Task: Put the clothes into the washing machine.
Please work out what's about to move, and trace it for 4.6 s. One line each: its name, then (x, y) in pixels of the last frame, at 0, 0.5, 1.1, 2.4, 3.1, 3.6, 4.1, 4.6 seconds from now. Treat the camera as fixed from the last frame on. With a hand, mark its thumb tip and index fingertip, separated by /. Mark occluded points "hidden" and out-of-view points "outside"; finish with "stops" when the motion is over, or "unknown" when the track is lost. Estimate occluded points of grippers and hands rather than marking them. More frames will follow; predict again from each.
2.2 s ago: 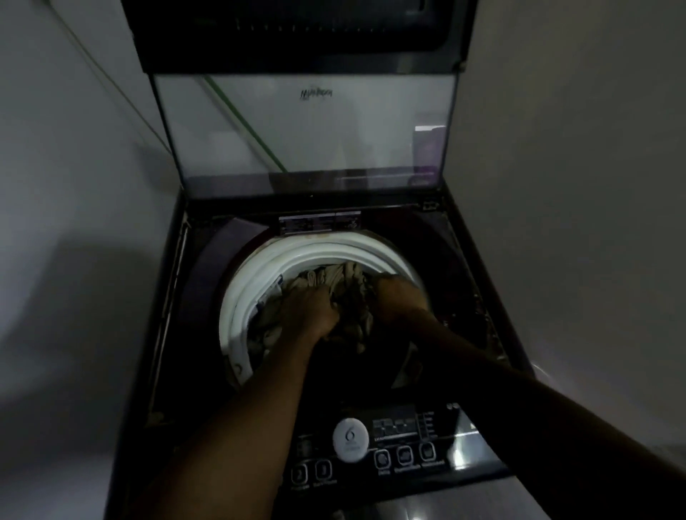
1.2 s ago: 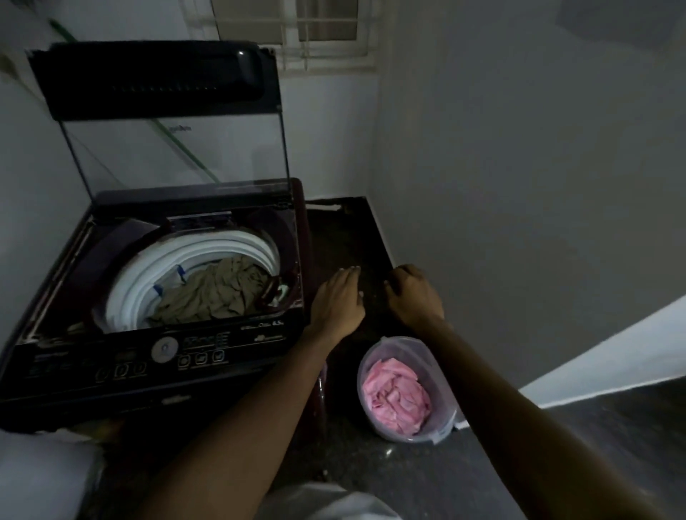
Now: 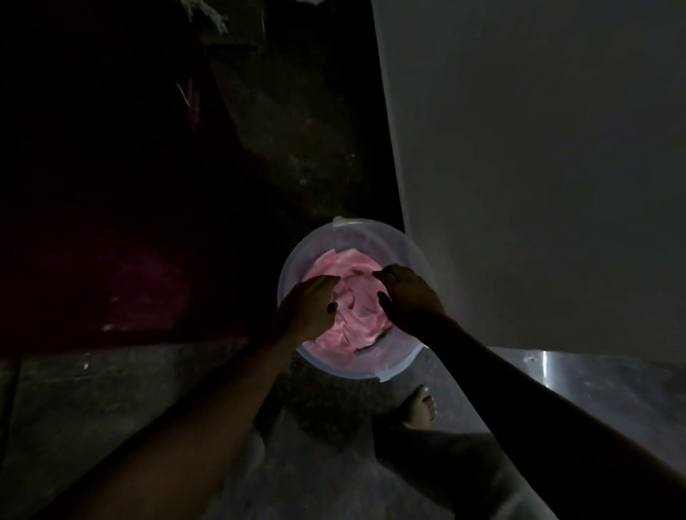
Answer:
pink satin cloth: (352, 300) (345, 298) (387, 299) hidden hidden hidden hidden hidden
left hand: (331, 309)/(332, 283) (332, 307)/(328, 291) (402, 250)/(388, 212) outside unknown
right hand: (381, 295)/(375, 272) (352, 308)/(351, 291) (428, 182)/(421, 182) unknown

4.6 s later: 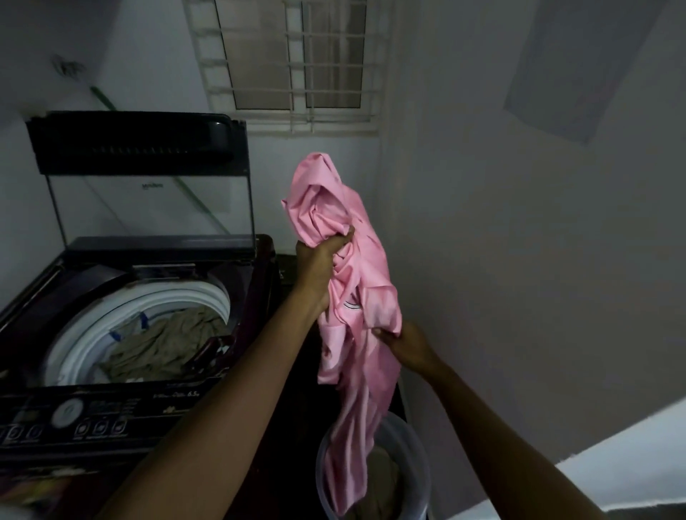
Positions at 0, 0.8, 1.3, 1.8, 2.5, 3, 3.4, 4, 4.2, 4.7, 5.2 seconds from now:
pink satin cloth: (352, 300) (369, 339) (353, 280) (378, 322) (361, 314) (360, 264) (344, 277) (198, 208) (157, 224) (88, 265) (136, 311)
left hand: (354, 235)/(340, 228) (371, 291)/(346, 271) (353, 233)/(352, 233) (342, 287)/(319, 260) (368, 292)/(334, 253) (343, 238)/(356, 240) (306, 250)/(318, 251) (144, 178)/(142, 159) (104, 203)/(74, 164) (29, 241)/outside (102, 297)/(89, 266)
right hand: (374, 335)/(378, 326) (356, 241)/(353, 227) (365, 355)/(398, 306) (436, 282)/(426, 276) (380, 265)/(369, 241) (353, 340)/(378, 287) (374, 281)/(377, 270) (215, 226)/(232, 217) (163, 238)/(187, 230) (83, 274)/(113, 259) (136, 318)/(164, 298)

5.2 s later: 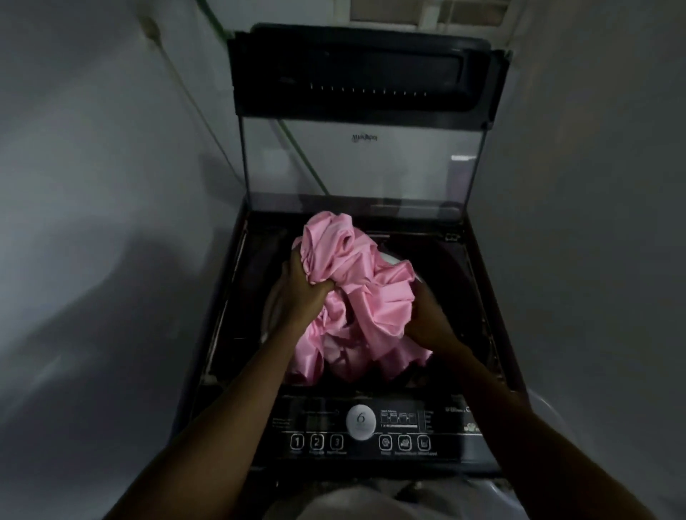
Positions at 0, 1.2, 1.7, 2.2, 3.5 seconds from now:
pink satin cloth: (354, 295) hidden hidden (363, 321) (363, 321)

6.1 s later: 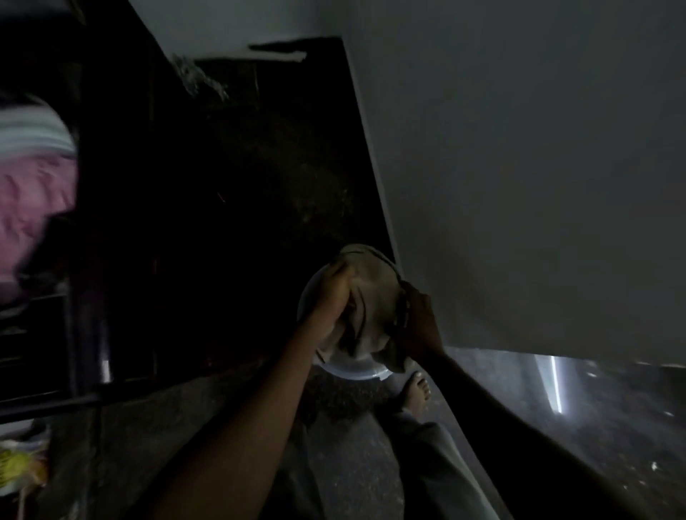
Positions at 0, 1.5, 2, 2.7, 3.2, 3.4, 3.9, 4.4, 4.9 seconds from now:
khaki garment: (367, 306) (341, 369) (354, 404) (323, 377) (279, 384) hidden (357, 333) hidden hidden
left hand: (354, 268)/(355, 270) (321, 180)/(334, 161) (362, 219)/(362, 185) (292, 204)/(292, 182) (316, 79)/(313, 37) outside (203, 107)/(121, 135) (323, 20)/outside outside
right hand: (381, 324)/(402, 284) (394, 269)/(398, 244) (362, 175)/(361, 188) (416, 134)/(430, 160) (406, 36)/outside (406, 247)/(383, 163) (408, 180)/(405, 179) (363, 88)/outside (376, 194)/(374, 167)

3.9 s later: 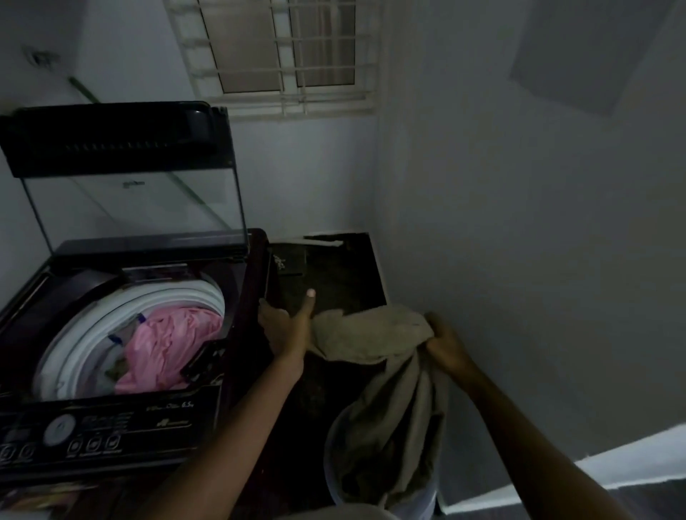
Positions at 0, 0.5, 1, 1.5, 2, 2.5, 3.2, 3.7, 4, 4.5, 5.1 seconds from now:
khaki garment: (388, 386) (388, 362) (361, 340) (404, 341) (361, 285) (355, 281) (359, 276) (352, 227) (340, 218) (370, 262) (346, 270)
left hand: (314, 288)/(265, 296) (375, 268)/(376, 250) (323, 208)/(335, 206) (394, 319)/(378, 271) (356, 223)/(349, 214) (314, 219)/(304, 201) (372, 261)/(337, 217) (334, 182)/(297, 170) (317, 188)/(287, 184) (334, 246)/(285, 222) (361, 255)/(312, 221)
right hand: (412, 325)/(411, 325) (389, 288)/(391, 252) (394, 331)/(393, 317) (403, 232)/(393, 225) (398, 316)/(410, 253) (398, 305)/(398, 293) (378, 237)/(375, 210) (358, 322)/(392, 262) (372, 323)/(372, 319) (422, 231)/(398, 225) (400, 209)/(362, 205)

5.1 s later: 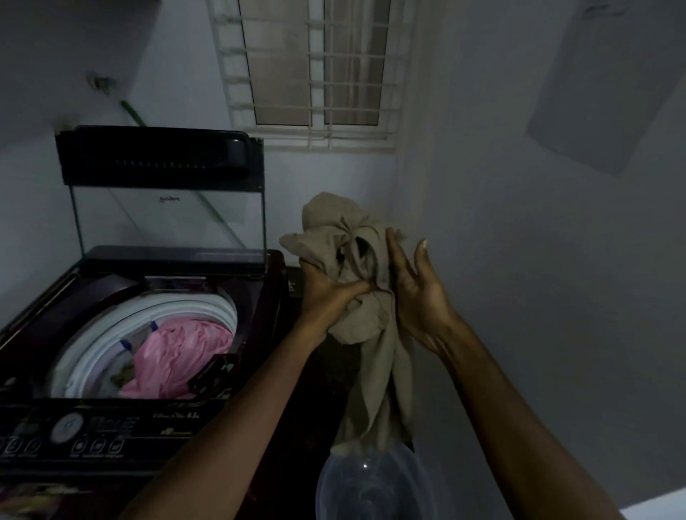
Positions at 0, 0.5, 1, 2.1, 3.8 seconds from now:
khaki garment: (362, 295) (334, 265) (281, 269) (142, 322) (200, 345)
left hand: (378, 282)/(333, 247) (329, 251)/(282, 233) (277, 274)/(245, 243) (145, 320)/(126, 302) (194, 332)/(197, 335)
right hand: (420, 242)/(383, 236) (367, 341)/(375, 322) (321, 241)/(315, 230) (163, 299)/(175, 297) (202, 338)/(218, 323)

